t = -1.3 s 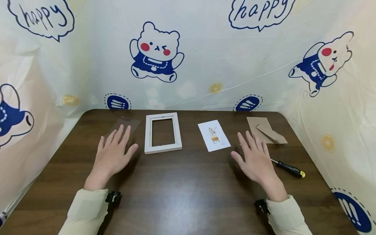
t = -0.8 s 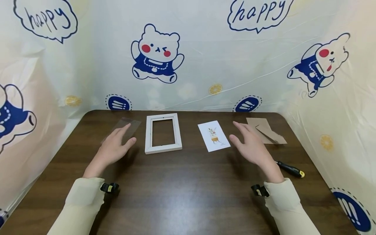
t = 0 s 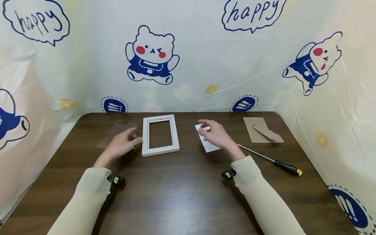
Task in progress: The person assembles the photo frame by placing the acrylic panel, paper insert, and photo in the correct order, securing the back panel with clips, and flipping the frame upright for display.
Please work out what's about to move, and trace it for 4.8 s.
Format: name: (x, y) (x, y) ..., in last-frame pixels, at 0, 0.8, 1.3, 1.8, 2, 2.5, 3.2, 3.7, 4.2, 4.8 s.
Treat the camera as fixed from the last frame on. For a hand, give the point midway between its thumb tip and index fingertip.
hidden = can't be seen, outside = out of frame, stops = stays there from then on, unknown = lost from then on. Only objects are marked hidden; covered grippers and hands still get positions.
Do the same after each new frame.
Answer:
white photo frame: (160, 134) (160, 135) (161, 135) (164, 138) (166, 140) (169, 143) (172, 147) (175, 149) stops
left hand: (134, 134) (139, 135) (141, 136) (144, 139) (146, 140) (148, 142) (151, 146) (154, 148) (154, 149) (149, 144)
right hand: (193, 126) (172, 133) (171, 135) (174, 139) (176, 140) (179, 144) (183, 148) (185, 150) stops

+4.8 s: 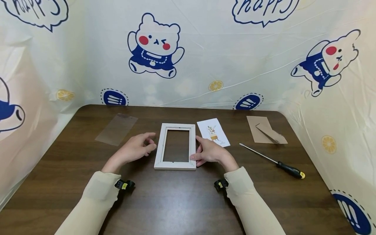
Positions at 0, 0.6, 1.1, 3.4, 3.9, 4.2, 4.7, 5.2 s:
clear acrylic panel: (117, 129) (117, 129) (118, 129) hidden (121, 127) (131, 126) (147, 130) (157, 136)
left hand: (150, 140) (116, 121) (112, 130) unknown

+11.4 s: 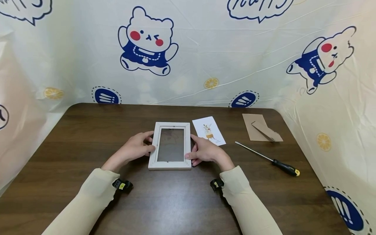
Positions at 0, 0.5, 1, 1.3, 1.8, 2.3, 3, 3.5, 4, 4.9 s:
right hand: (182, 146) (182, 146) (189, 135) (196, 130) (197, 131) (197, 133) stops

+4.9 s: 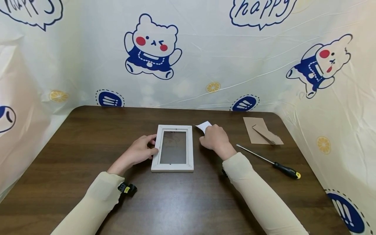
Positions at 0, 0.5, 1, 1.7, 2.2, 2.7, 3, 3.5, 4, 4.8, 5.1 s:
white photo card with plant print: (207, 131) (207, 128) (202, 126) (185, 137) (180, 143) (178, 144) (177, 145) (175, 145) stops
right hand: (201, 138) (205, 130) (200, 124) (185, 134) (181, 139) (182, 139) (182, 139) (180, 139) (177, 140) stops

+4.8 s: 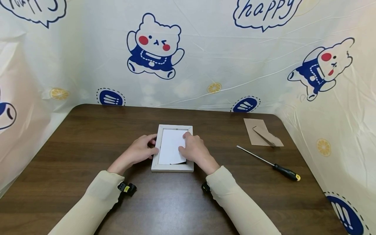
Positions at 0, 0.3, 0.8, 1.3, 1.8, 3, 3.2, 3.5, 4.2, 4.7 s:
right hand: (177, 142) (177, 142) (177, 142) (177, 142) (190, 133) (258, 127) (258, 129) (258, 129) (258, 130) (262, 129)

